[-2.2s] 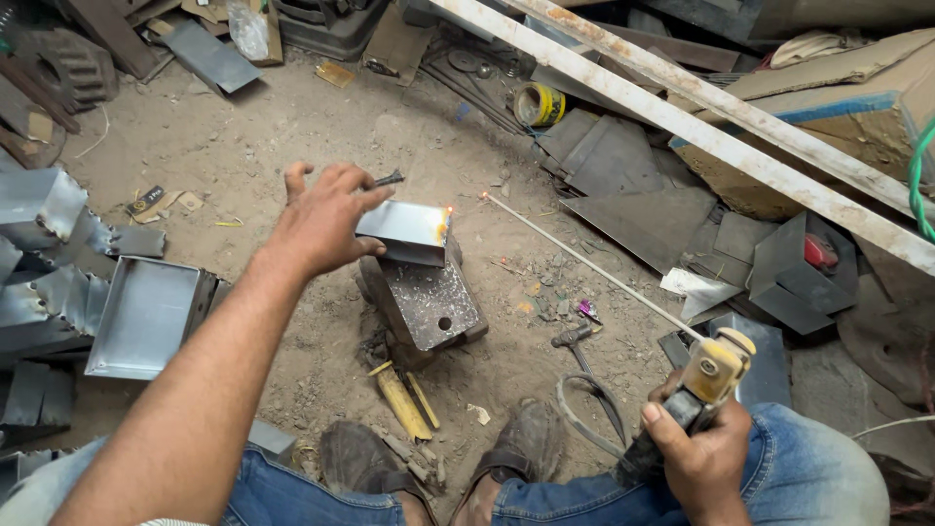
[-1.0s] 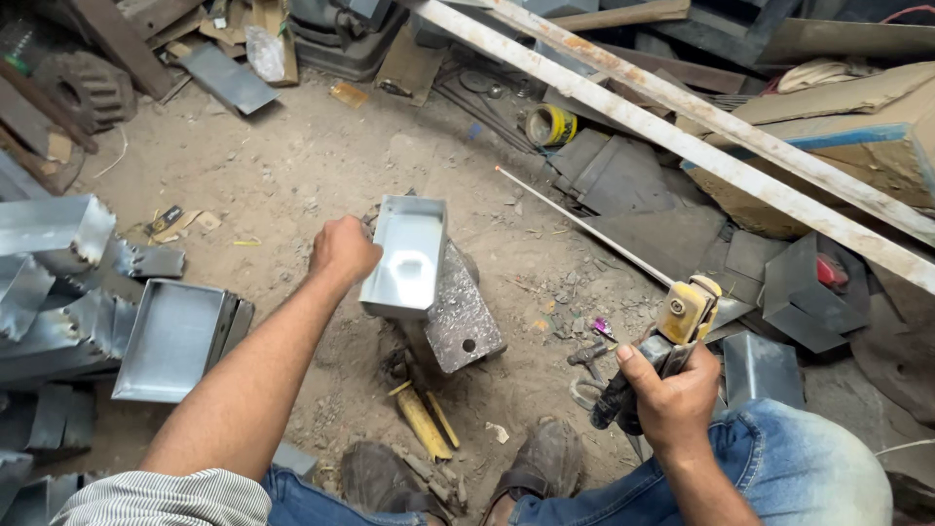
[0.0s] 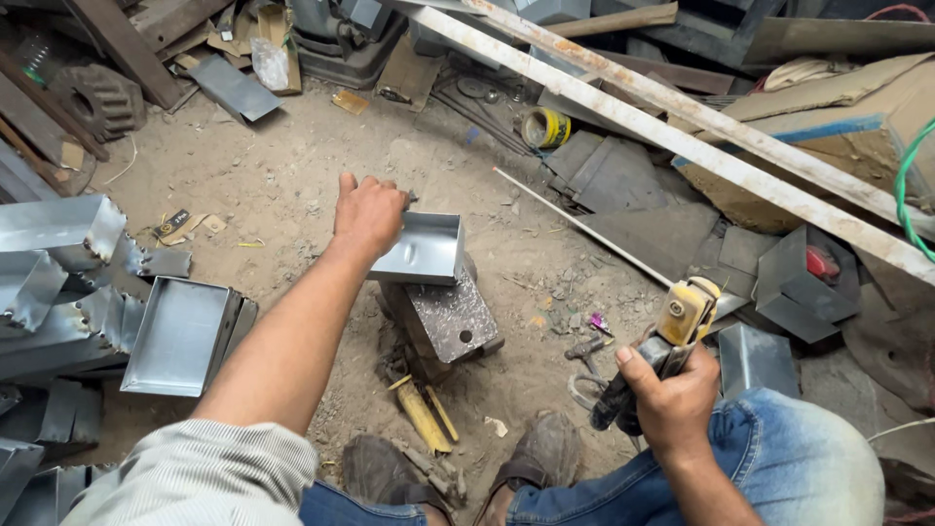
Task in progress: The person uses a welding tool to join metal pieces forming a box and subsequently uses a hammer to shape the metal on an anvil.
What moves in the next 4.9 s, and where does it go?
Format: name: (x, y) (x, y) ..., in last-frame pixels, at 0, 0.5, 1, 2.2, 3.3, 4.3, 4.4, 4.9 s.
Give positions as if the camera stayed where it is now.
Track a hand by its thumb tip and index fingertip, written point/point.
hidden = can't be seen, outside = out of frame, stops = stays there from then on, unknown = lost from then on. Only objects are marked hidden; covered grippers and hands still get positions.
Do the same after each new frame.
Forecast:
open sheet-metal box: (418, 247) (410, 234) (407, 234) (400, 233) (395, 238) (372, 263) stops
yellow welding electrode holder with rod: (671, 340) (678, 342) (684, 352) (707, 414) (694, 410) (650, 422) (648, 423) (655, 430)
left hand: (384, 215)/(400, 211) (376, 198)/(382, 204) (379, 224)/(383, 226) (368, 255)/(374, 208) (367, 265)/(357, 234) (351, 297)/(341, 249) stops
right hand: (622, 352)/(640, 354) (630, 356)/(648, 352) (631, 367)/(648, 364) (656, 438)/(666, 417) (649, 430)/(661, 411) (598, 449)/(615, 422) stops

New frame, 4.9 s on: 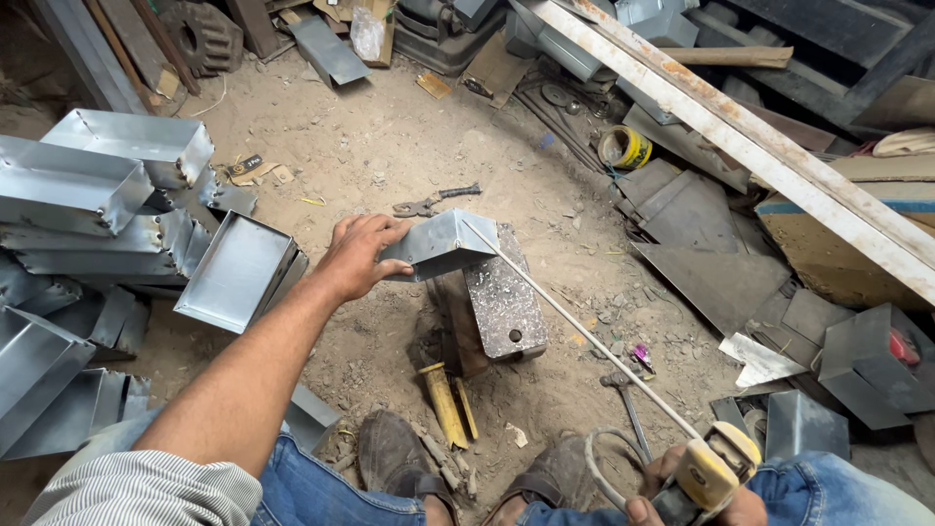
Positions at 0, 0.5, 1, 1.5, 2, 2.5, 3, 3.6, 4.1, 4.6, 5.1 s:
yellow welding electrode holder with rod: (706, 478) (711, 485) (732, 490) (711, 481) (720, 487) (721, 489) (720, 486) (717, 483) (664, 514) (663, 511) (687, 500)
right hand: (636, 484)/(661, 465) (641, 491)/(666, 478) (640, 486)/(665, 468) (648, 485)/(673, 469) (646, 503)/(664, 484) (647, 490)/(674, 482) (647, 491)/(672, 480) (642, 488)/(668, 480) (640, 482)/(665, 468) (656, 502)/(675, 474) (654, 488)/(673, 468)

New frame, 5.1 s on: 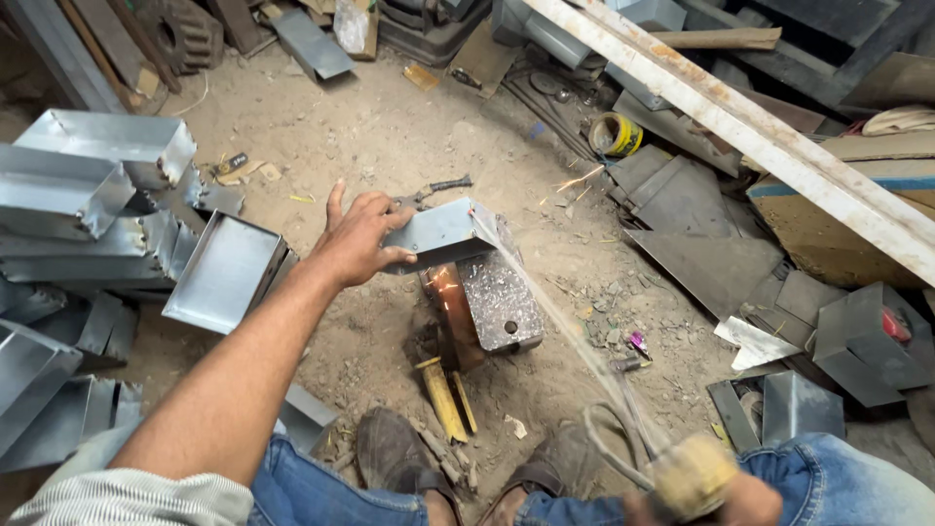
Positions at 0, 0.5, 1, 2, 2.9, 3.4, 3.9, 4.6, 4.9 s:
yellow welding electrode holder with rod: (687, 482) (719, 460) (707, 483) (712, 467) (721, 448) (766, 455) (710, 461) stops
right hand: (654, 472)/(672, 451) (662, 449)/(680, 436) (652, 466)/(680, 451) (647, 471)/(673, 455) (663, 464)/(689, 439) (682, 466)/(699, 453) (647, 471)/(670, 452) (648, 471)/(668, 456) (653, 466)/(674, 451)

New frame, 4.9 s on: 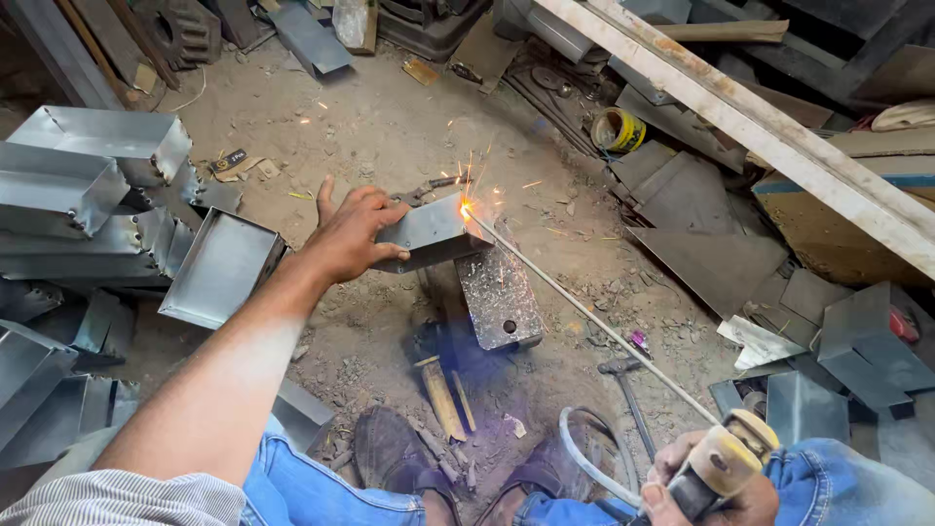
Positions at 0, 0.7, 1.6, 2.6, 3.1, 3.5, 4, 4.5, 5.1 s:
yellow welding electrode holder with rod: (719, 468) (716, 462) (740, 474) (721, 454) (708, 453) (715, 454) (708, 452) (721, 454) (710, 453)

